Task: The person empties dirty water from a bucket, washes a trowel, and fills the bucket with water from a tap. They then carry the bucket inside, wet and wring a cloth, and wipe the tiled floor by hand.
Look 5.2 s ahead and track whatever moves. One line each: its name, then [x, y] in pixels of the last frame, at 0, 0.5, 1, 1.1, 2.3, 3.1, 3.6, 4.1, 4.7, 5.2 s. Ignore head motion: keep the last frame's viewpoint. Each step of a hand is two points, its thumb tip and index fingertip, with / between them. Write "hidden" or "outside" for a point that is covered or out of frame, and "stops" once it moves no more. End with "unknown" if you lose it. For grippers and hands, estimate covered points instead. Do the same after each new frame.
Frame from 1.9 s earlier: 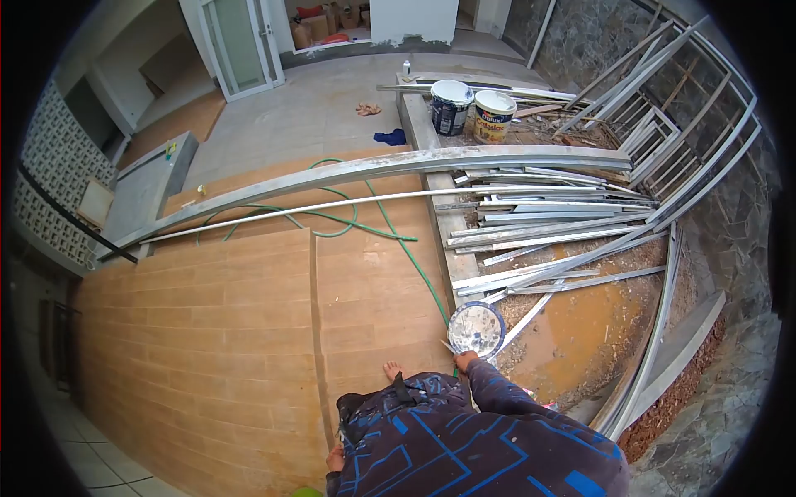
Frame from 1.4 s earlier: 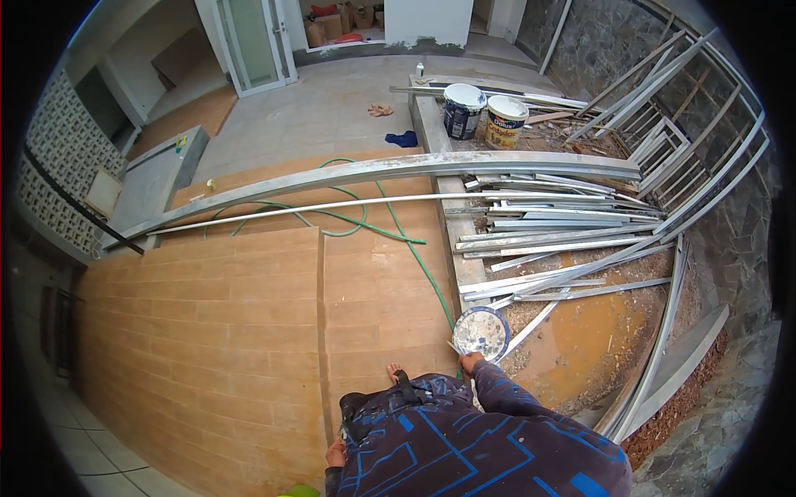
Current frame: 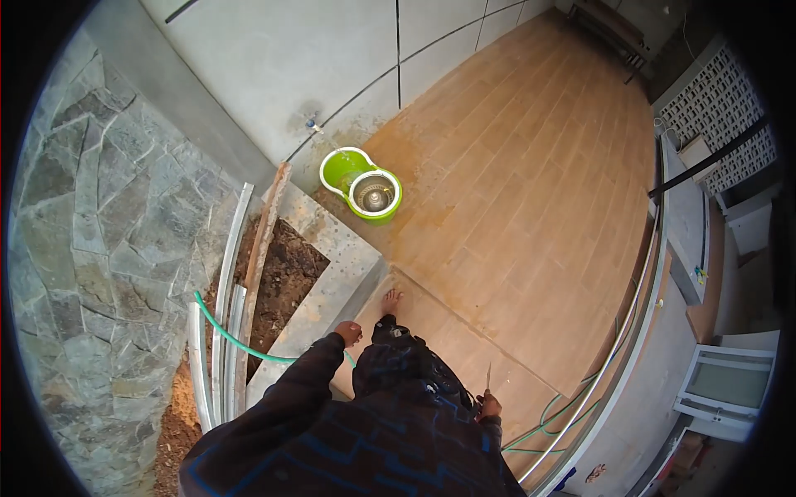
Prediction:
metal trowel with green handle: [488, 385] [485, 363] [481, 339] [484, 334] [471, 359] [461, 382] [465, 376] [464, 373] [458, 380] [463, 376]
left hand: [359, 330]/[360, 334] [377, 263]/[377, 263] [359, 281]/[359, 285] [355, 288]/[355, 294] [350, 279]/[351, 282] [352, 268]/[355, 264] [351, 273]/[353, 271] stops
right hand: [489, 390]/[484, 391] [480, 367]/[474, 370] [475, 347]/[482, 346] [477, 343]/[483, 340] [468, 360]/[471, 363] [455, 379]/[459, 388] stops

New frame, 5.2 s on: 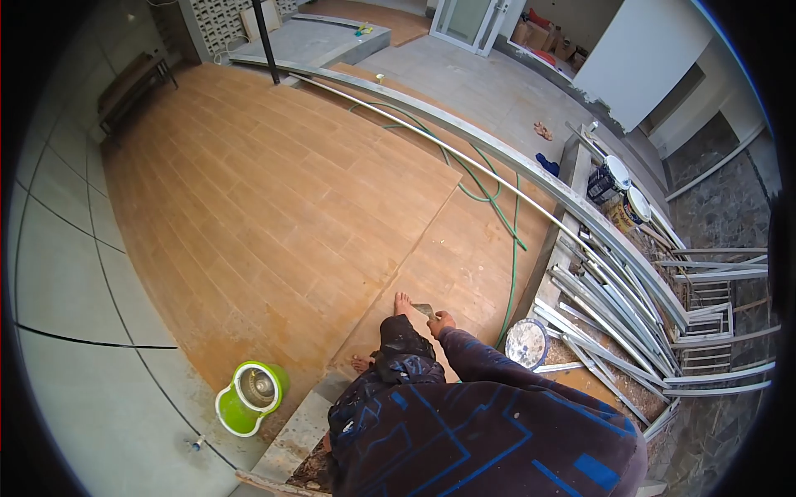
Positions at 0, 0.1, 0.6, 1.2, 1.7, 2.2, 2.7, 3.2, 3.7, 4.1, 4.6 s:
metal trowel with green handle: [428, 312] [426, 310] [416, 318] [402, 299] [415, 307] [406, 297] [398, 305] [402, 308] [408, 301] [437, 296] [469, 288]
left hand: [332, 423]/[333, 423] [333, 424]/[334, 424] [332, 428]/[331, 425] [347, 429]/[348, 428] [335, 422]/[337, 420] [337, 422]/[339, 421] [344, 424]/[346, 422] [337, 421]/[339, 420] [338, 422]/[337, 419] [325, 399]/[323, 395] [529, 302]/[530, 287]
right hand: [428, 320]/[437, 312] [425, 318]/[434, 310] [419, 320]/[423, 317] [406, 301]/[408, 301] [417, 306]/[420, 310] [409, 299]/[412, 299] [403, 302]/[407, 308] [406, 306]/[409, 311] [412, 303]/[415, 302] [439, 308]/[448, 299] [496, 337]/[499, 337]

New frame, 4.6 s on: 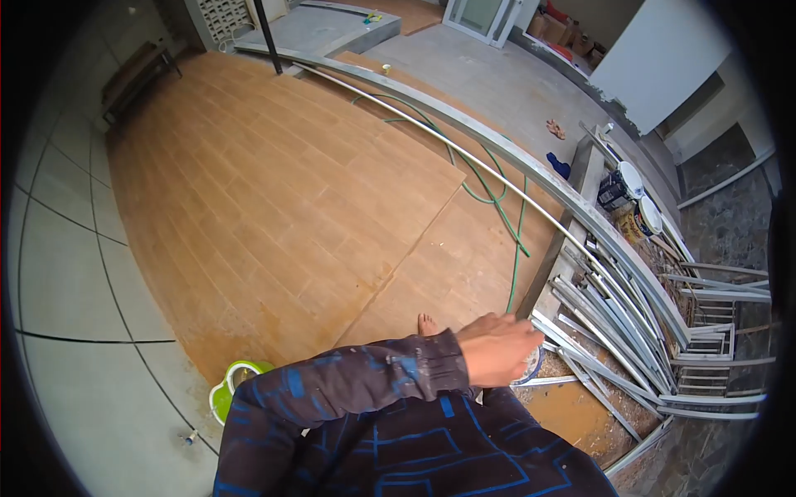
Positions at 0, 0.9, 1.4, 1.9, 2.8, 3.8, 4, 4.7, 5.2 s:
metal trowel with green handle: [456, 308] [507, 294] [463, 296] [409, 296] hidden [333, 305] [331, 303] [297, 313] [301, 313]
left hand: [492, 368]/[498, 350] [611, 304]/[608, 293] [491, 297]/[484, 283] [326, 437]/[327, 440] [299, 433]/[302, 431] [310, 434]/[314, 432] [313, 435]/[317, 433] [328, 438]/[332, 436] [321, 436]/[326, 434]
right hand: [482, 358]/[485, 358] [510, 298]/[510, 299] [473, 271]/[475, 273] [410, 294]/[417, 298] [307, 303]/[316, 303] [332, 305]/[339, 304] [332, 303]/[341, 304] [296, 310]/[305, 311] [300, 311]/[310, 311]

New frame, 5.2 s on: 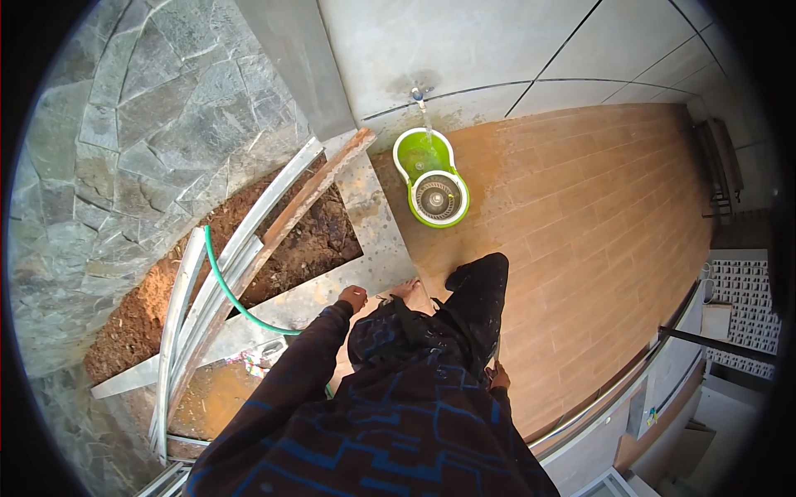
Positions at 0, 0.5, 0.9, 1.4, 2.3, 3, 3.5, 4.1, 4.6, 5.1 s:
metal trowel with green handle: [496, 354] [493, 357] [495, 355] [493, 360] [496, 357] [494, 358] [494, 359] [503, 324] [509, 301] [510, 297]
left hand: [366, 291]/[365, 294] [368, 287]/[366, 290] [367, 293]/[366, 295] [370, 291]/[369, 292] [372, 291]/[371, 291] [373, 291]/[372, 293] [373, 290]/[371, 292] [456, 207]/[454, 205] [451, 193]/[450, 193] [453, 195]/[452, 195]
right hand: [500, 359]/[493, 362] [498, 359]/[492, 361] [498, 359]/[493, 362] [497, 364]/[492, 366] [498, 363]/[494, 365] [498, 363]/[493, 365] [497, 363]/[493, 365] [477, 364]/[480, 370] [513, 306]/[514, 310] [513, 300]/[516, 306]

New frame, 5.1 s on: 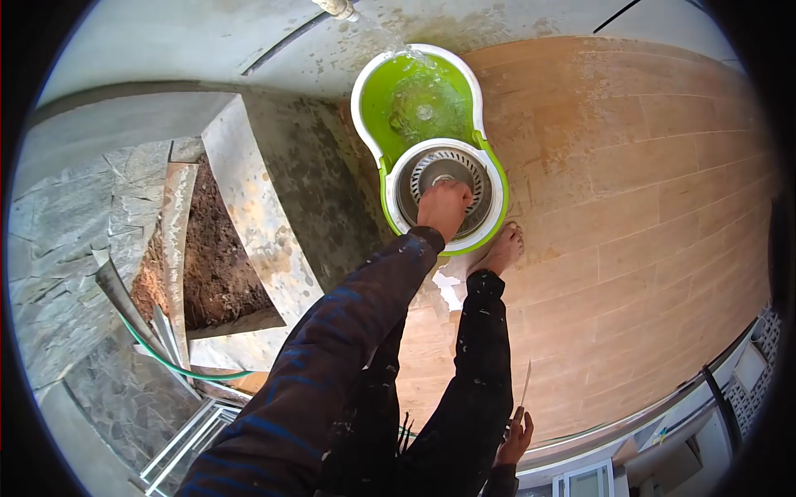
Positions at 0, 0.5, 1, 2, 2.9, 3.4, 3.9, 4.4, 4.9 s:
metal trowel with green handle: [522, 400] [535, 354] [476, 250] [487, 220] [448, 241] [479, 245] [494, 223] [505, 215] [479, 216]
left hand: [467, 201]/[466, 200] [230, 297]/[229, 280] [384, 113]/[353, 101] [369, 105]/[346, 98] [297, 287]/[285, 279] [416, 120]/[414, 115] [434, 116]/[421, 104] [416, 123]/[406, 115] [405, 128]/[404, 118]
right hand: [519, 418]/[526, 413] [519, 397]/[534, 367] [474, 278]/[463, 259] [489, 246]/[471, 232] [446, 263]/[434, 250] [464, 270]/[461, 258] [481, 245]/[477, 234] [494, 239]/[488, 226] [474, 248]/[458, 231]

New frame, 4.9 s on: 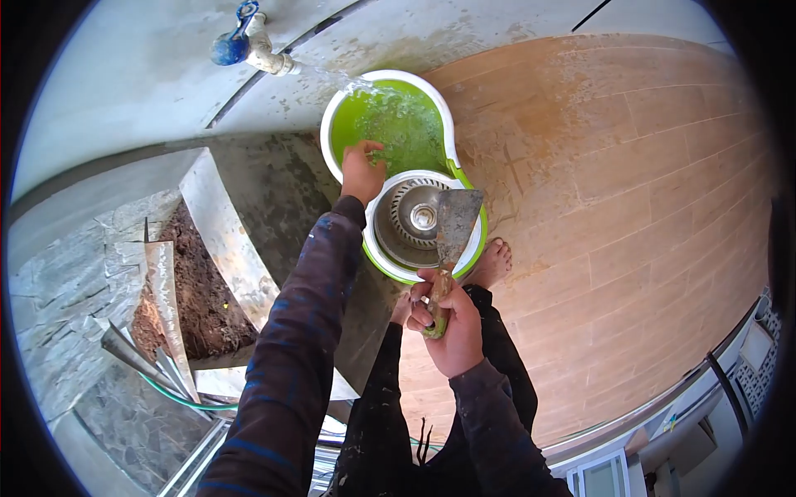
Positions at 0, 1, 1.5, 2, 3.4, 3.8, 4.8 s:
metal trowel with green handle: [448, 258] [409, 268] [410, 260] [407, 268] [420, 234] stops
left hand: [377, 160]/[375, 150] [419, 233]/[424, 238] [427, 241]/[430, 238] [392, 213]/[414, 234] [387, 156]/[385, 153] [378, 155]/[374, 143] [268, 47]/outside
right hand: [442, 294]/[426, 277] [397, 294]/[394, 294] [399, 290]/[394, 290] [393, 295]/[389, 298] [393, 175]/[396, 160] [398, 156]/[398, 147] [402, 94]/[402, 72]

